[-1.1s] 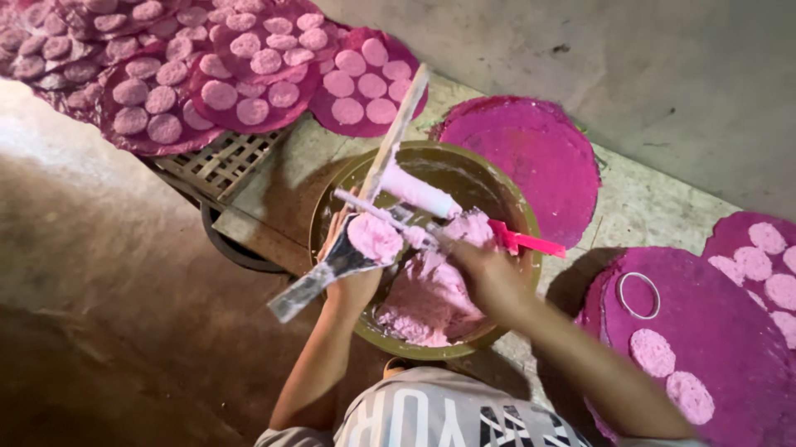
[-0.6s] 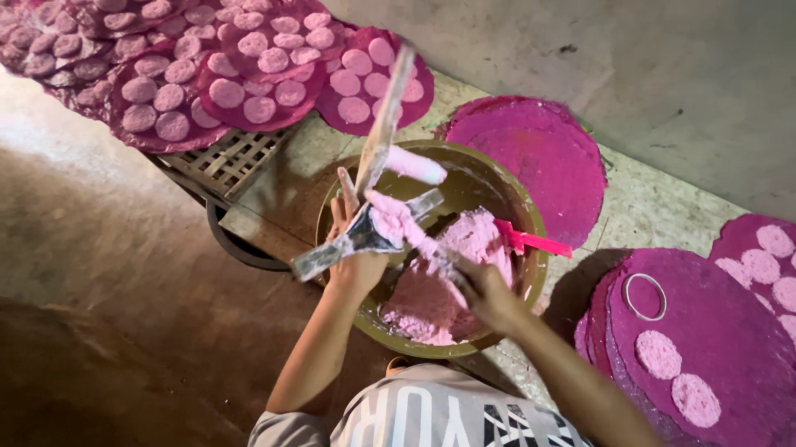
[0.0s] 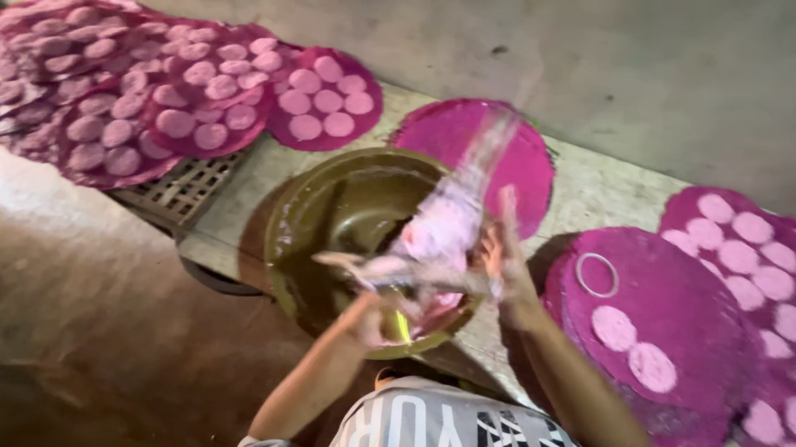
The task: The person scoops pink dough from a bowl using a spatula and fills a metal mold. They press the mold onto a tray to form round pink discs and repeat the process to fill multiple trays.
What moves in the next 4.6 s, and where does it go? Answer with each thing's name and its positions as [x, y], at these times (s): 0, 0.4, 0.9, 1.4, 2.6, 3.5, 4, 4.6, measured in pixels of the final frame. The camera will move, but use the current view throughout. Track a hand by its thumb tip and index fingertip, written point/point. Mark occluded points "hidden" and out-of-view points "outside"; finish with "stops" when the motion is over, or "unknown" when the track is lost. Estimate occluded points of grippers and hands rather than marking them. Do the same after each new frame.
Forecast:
metal dough press mold: [438, 248] [545, 358] [623, 365] [760, 392] [639, 362] [629, 312] [639, 322] [641, 327]
dough-covered spatula: [396, 267] [404, 281] stops
round magenta tray: [649, 320] [649, 320] [649, 320] [610, 316] [637, 315] stops
left hand: [413, 304]/[423, 281] [512, 382]/[518, 357] [612, 395]/[615, 371] [529, 270]/[531, 262] [600, 247]/[654, 256] [549, 229]/[568, 230] [567, 234]/[583, 241] [566, 240]/[587, 246]
right hand: [511, 271]/[482, 209] [660, 427]/[655, 346] [711, 446]/[675, 365] outside/[698, 402] [722, 438]/[632, 433] [686, 345]/[652, 370] [688, 348]/[677, 374] [685, 355]/[670, 397]

